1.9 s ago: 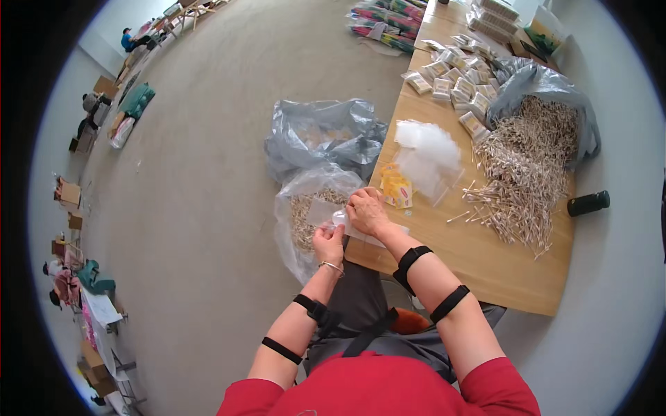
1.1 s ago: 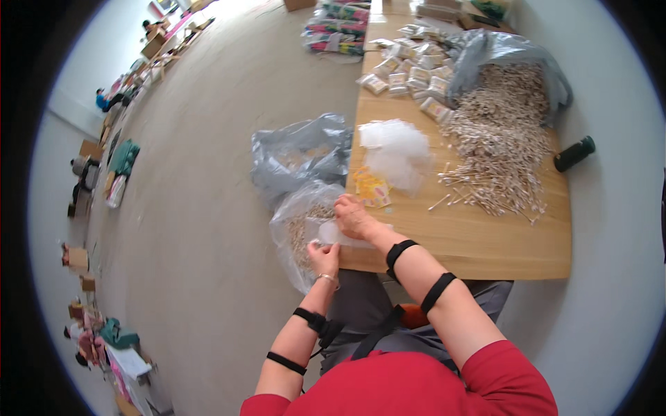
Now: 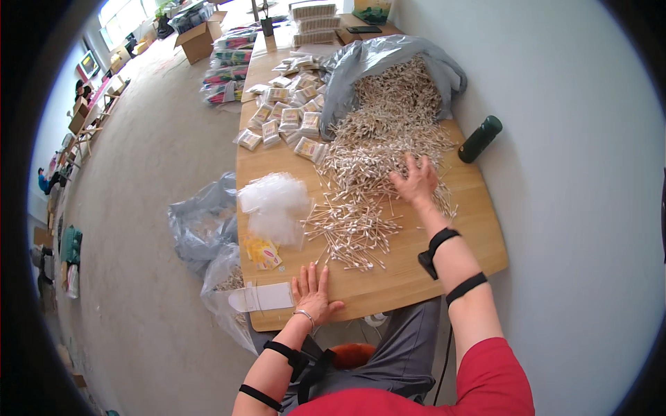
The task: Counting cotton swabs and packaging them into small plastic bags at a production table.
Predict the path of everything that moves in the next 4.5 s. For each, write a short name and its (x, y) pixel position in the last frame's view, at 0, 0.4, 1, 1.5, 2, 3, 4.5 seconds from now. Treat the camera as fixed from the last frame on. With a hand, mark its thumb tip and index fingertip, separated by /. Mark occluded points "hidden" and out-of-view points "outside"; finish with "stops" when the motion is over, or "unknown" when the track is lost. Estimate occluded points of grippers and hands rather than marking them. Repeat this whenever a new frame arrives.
row of cotton swabs: hidden hidden hidden hidden (332, 256) (343, 252) (336, 271)
right hand: (392, 174)/(407, 154) (390, 192)/(402, 177) (350, 251)/(347, 232) (329, 227)/(316, 212) (342, 268)/(339, 250) (373, 247)/(375, 241) (364, 255)/(362, 243)

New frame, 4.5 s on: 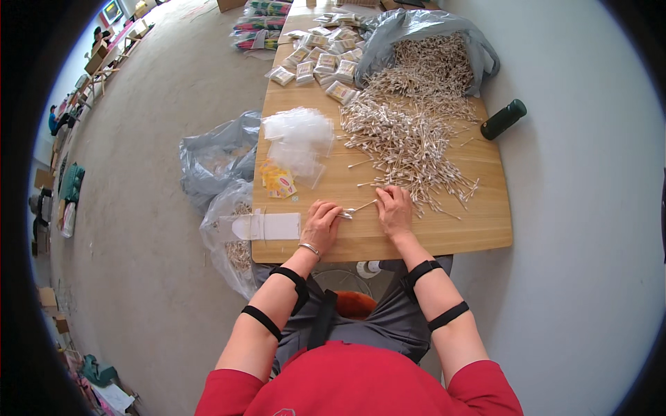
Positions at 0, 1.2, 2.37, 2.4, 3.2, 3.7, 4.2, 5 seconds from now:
row of cotton swabs: (348, 212) (350, 216) (348, 214) (347, 213) (344, 214) (335, 222) stops
left hand: (338, 217)/(340, 208) (343, 220)/(346, 215) (347, 223)/(341, 202) (347, 222)/(339, 199) (337, 218)/(333, 197) (313, 202)/(313, 189) stops
right hand: (378, 202)/(378, 189) (359, 199)/(362, 189) (361, 201)/(359, 198) (357, 203)/(354, 200) (370, 202)/(368, 187) (328, 248)/(340, 211) (330, 242)/(340, 205) (358, 206)/(358, 203)

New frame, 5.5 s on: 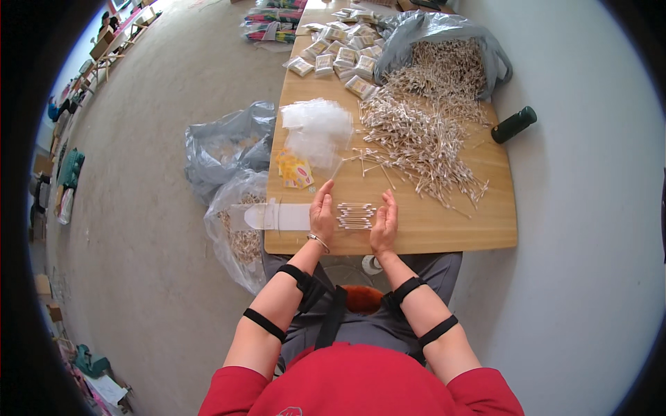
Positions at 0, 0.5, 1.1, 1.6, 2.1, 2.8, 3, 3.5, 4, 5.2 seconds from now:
row of cotton swabs: (355, 215) (346, 216) (346, 215) (345, 214) (343, 214) stops
right hand: (381, 207)/(383, 196) (345, 224)/(360, 194) (358, 205)/(366, 185) (334, 236)/(351, 200) (335, 234)/(350, 200) (343, 227)/(351, 198) stops

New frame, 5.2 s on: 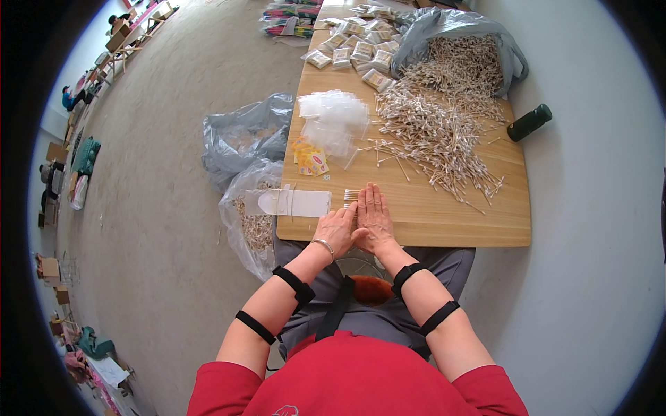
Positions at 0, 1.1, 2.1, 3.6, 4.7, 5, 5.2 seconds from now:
row of cotton swabs: (355, 200) (356, 203) (353, 209) (309, 205) (308, 204) (301, 204) (296, 204)
left hand: (365, 231)/(353, 201) (364, 223)/(350, 193) (335, 197)/(336, 185) (288, 190)/(302, 179) (287, 207)/(284, 174) (278, 215)/(281, 190) (281, 215)/(283, 189)

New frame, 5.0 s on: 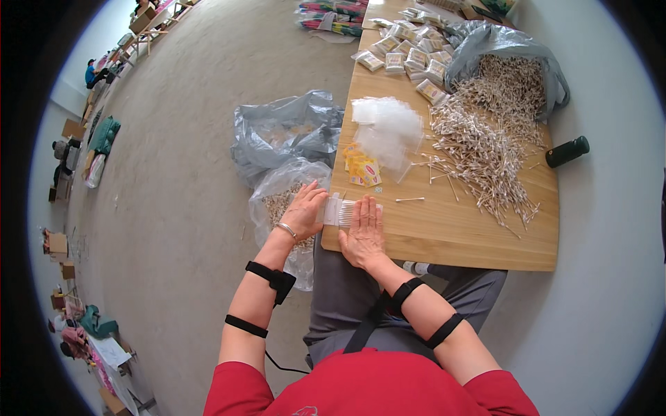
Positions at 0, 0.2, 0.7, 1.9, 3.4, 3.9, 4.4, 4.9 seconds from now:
small clear plastic bag: (309, 209) (312, 209) (309, 207) (322, 209) (324, 208) (324, 209) (318, 209) (318, 208)
row of cotton swabs: (346, 211) (341, 211) (322, 207) stops
yellow label card: (371, 173) (371, 173) (371, 173) (371, 171) (330, 209) stops
single cotton swab: (410, 199) (410, 199) (410, 199) (410, 199) (410, 199) (410, 199) (410, 203) (413, 219)
left hand: (321, 221)/(326, 194) (324, 221)/(330, 194) (317, 216)/(307, 181) (315, 196)/(319, 201) (317, 195)/(321, 200) (317, 195)/(321, 199) (306, 193)/(304, 196) (407, 217)/(408, 216)

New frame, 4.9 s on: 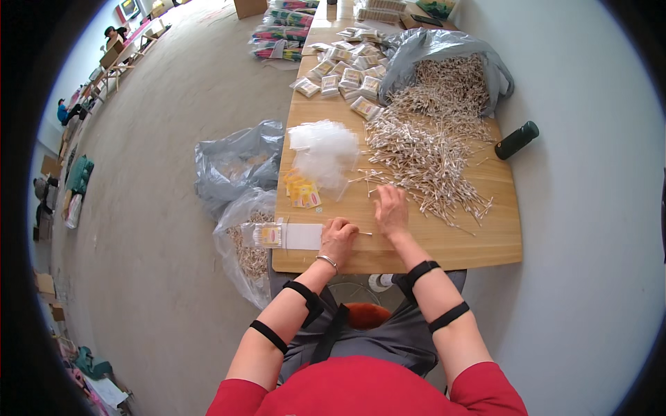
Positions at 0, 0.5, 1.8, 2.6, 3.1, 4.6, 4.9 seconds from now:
small bunch of cotton swabs: (377, 190) (376, 219) (368, 221) (374, 228) (374, 232) (373, 217) (373, 229)
left hand: (355, 232)/(356, 230) (356, 234)/(356, 233) (352, 224)/(344, 208) (359, 223)/(362, 221) (362, 226)/(366, 227) (355, 239)/(355, 237) (366, 239)/(365, 219)
right hand: (372, 202)/(374, 192) (377, 224)/(378, 220) (374, 221)/(376, 219) (362, 239)/(357, 240) (365, 241)/(359, 243) (383, 226)/(381, 222) (381, 231)/(379, 220)

